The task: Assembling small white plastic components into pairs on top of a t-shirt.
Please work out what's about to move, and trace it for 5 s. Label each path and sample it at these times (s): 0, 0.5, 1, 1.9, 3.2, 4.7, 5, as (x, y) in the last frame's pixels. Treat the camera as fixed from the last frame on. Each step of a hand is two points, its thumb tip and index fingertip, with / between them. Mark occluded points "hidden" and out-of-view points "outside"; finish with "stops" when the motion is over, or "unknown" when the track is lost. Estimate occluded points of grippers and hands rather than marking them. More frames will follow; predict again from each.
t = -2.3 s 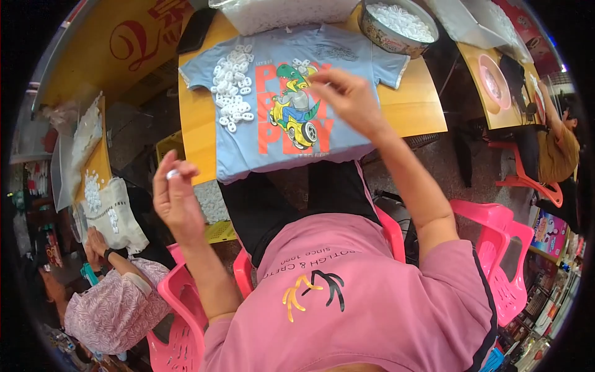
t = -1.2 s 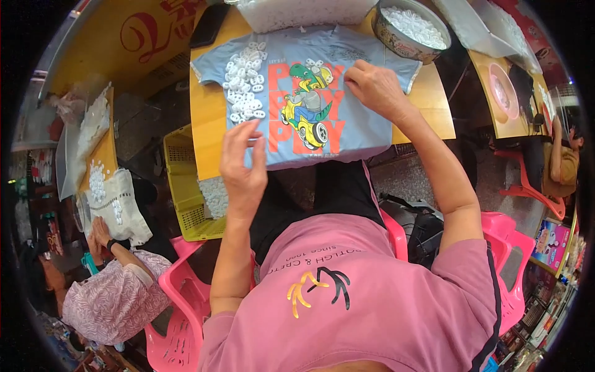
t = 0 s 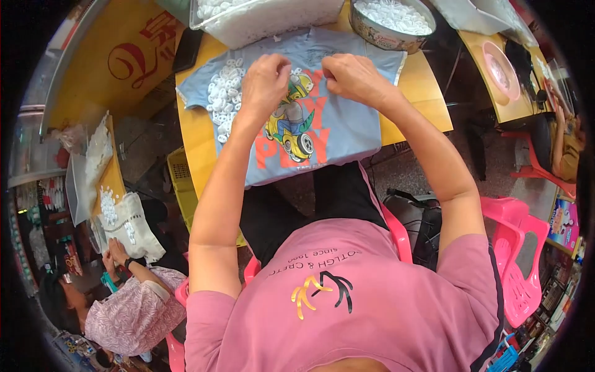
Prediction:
white oval plastic piece: hidden (286, 71) (307, 73) (303, 84) (303, 90) (304, 96) (304, 97)
thin metal spring pin: hidden (323, 74) (333, 70) (311, 84) (309, 89) hidden hidden
left hand: (288, 66)/(285, 61) (295, 72)/(290, 67) (308, 74)/(306, 70) (298, 87)/(303, 85) (296, 93)/(298, 84) (299, 98)/(304, 98) (296, 92)/(304, 96)
right hand: (332, 77)/(333, 73) (332, 76)/(330, 70) (336, 65)/(331, 70) (315, 74)/(309, 82) (321, 77)/(314, 81) (310, 86)/(310, 92) (308, 85)/(307, 89)

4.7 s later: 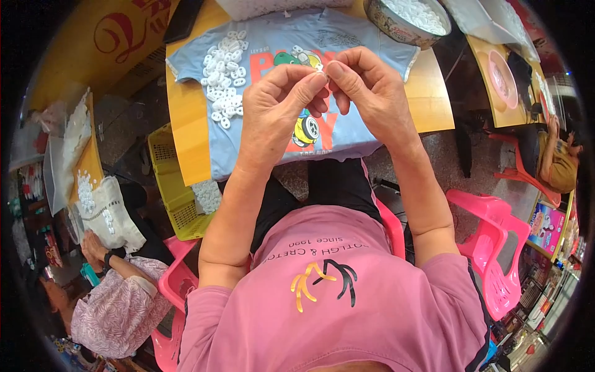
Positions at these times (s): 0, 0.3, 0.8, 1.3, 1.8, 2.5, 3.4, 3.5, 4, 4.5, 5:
white oval plastic piece: (324, 75) (323, 77) (321, 80) (321, 88) (322, 102) (206, 146) (243, 113) (244, 113) (247, 111) (250, 109) (254, 108)
white oval plastic piece: (240, 112) (240, 112) (240, 112) (240, 112) (240, 112) (244, 109) (257, 107) stops
left hand: (319, 77)/(322, 78) (312, 71)/(318, 76) (317, 80)/(320, 86) (319, 87)/(323, 94) (319, 106)/(317, 111) (208, 149)/(212, 148) (240, 116)/(245, 119) (241, 116)/(246, 118) (244, 115)/(251, 116) (248, 113)/(253, 116) (252, 112)/(257, 115)
right hand: (334, 66)/(329, 72) (325, 65)/(321, 69) (334, 78)/(340, 72) (331, 91)/(332, 88) (329, 104)/(333, 105) (250, 106)/(254, 99) (266, 102)/(262, 112) (267, 102)/(263, 112) (272, 101)/(260, 90) (269, 106)/(265, 86) (268, 111)/(262, 90)

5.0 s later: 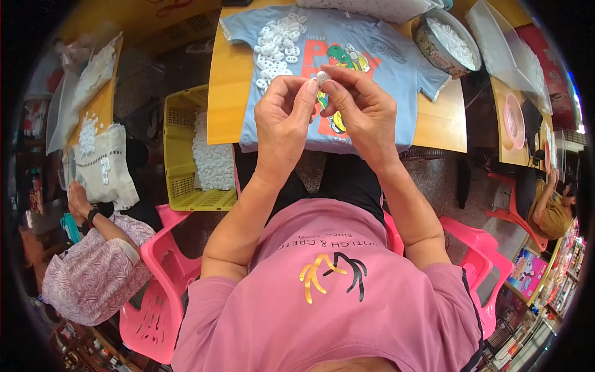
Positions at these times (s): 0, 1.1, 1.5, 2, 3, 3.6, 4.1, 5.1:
white oval plastic piece: (314, 81) (319, 82) (321, 82) (326, 83) (194, 109) hidden hidden hidden
white oval plastic piece: (323, 78) (325, 78) (325, 79) (330, 81) (195, 109) hidden hidden hidden
left hand: (313, 84)/(313, 89) (316, 87)/(322, 89) (320, 90)/(318, 91) (314, 91)/(319, 79) (196, 111)/(203, 95) (192, 143)/(183, 133) (230, 110)/(230, 96) (271, 97)/(264, 94)
right hand: (328, 87)/(324, 69) (333, 84)/(325, 71) (333, 87)/(328, 73) (339, 85)/(334, 63) (331, 86)/(324, 72) (375, 52)/(376, 51) (375, 47)/(378, 46) (389, 54)/(389, 52)

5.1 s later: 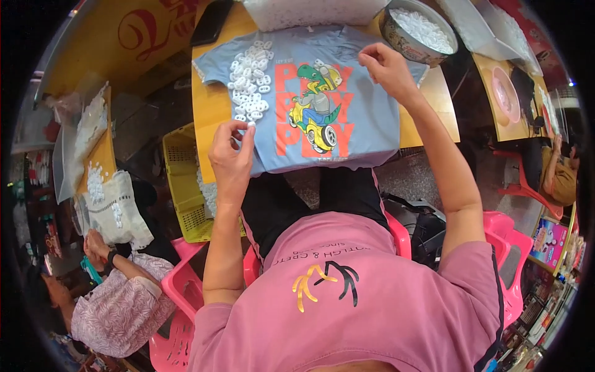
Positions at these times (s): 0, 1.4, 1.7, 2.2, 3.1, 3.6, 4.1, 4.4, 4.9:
small cluster of metal spring pins: (360, 56) (364, 80) (368, 82) (368, 81) (369, 79) (369, 80) (365, 83) (373, 84) hidden
left hand: (252, 129)/(246, 127) (270, 122)/(270, 113) (342, 92)/(341, 85) (368, 86)/(363, 83) (367, 78)/(368, 84) (368, 82)/(364, 83) (361, 80)/(358, 87) (353, 80)/(349, 79) (341, 66)/(338, 64)
right hand: (361, 59)/(362, 56) (372, 80)/(364, 78) (377, 80)/(365, 78) (376, 84)/(369, 81) (376, 81)/(370, 75) (380, 78)/(371, 77) (375, 86)/(371, 83) (380, 87)/(375, 83) (374, 92)/(371, 87)

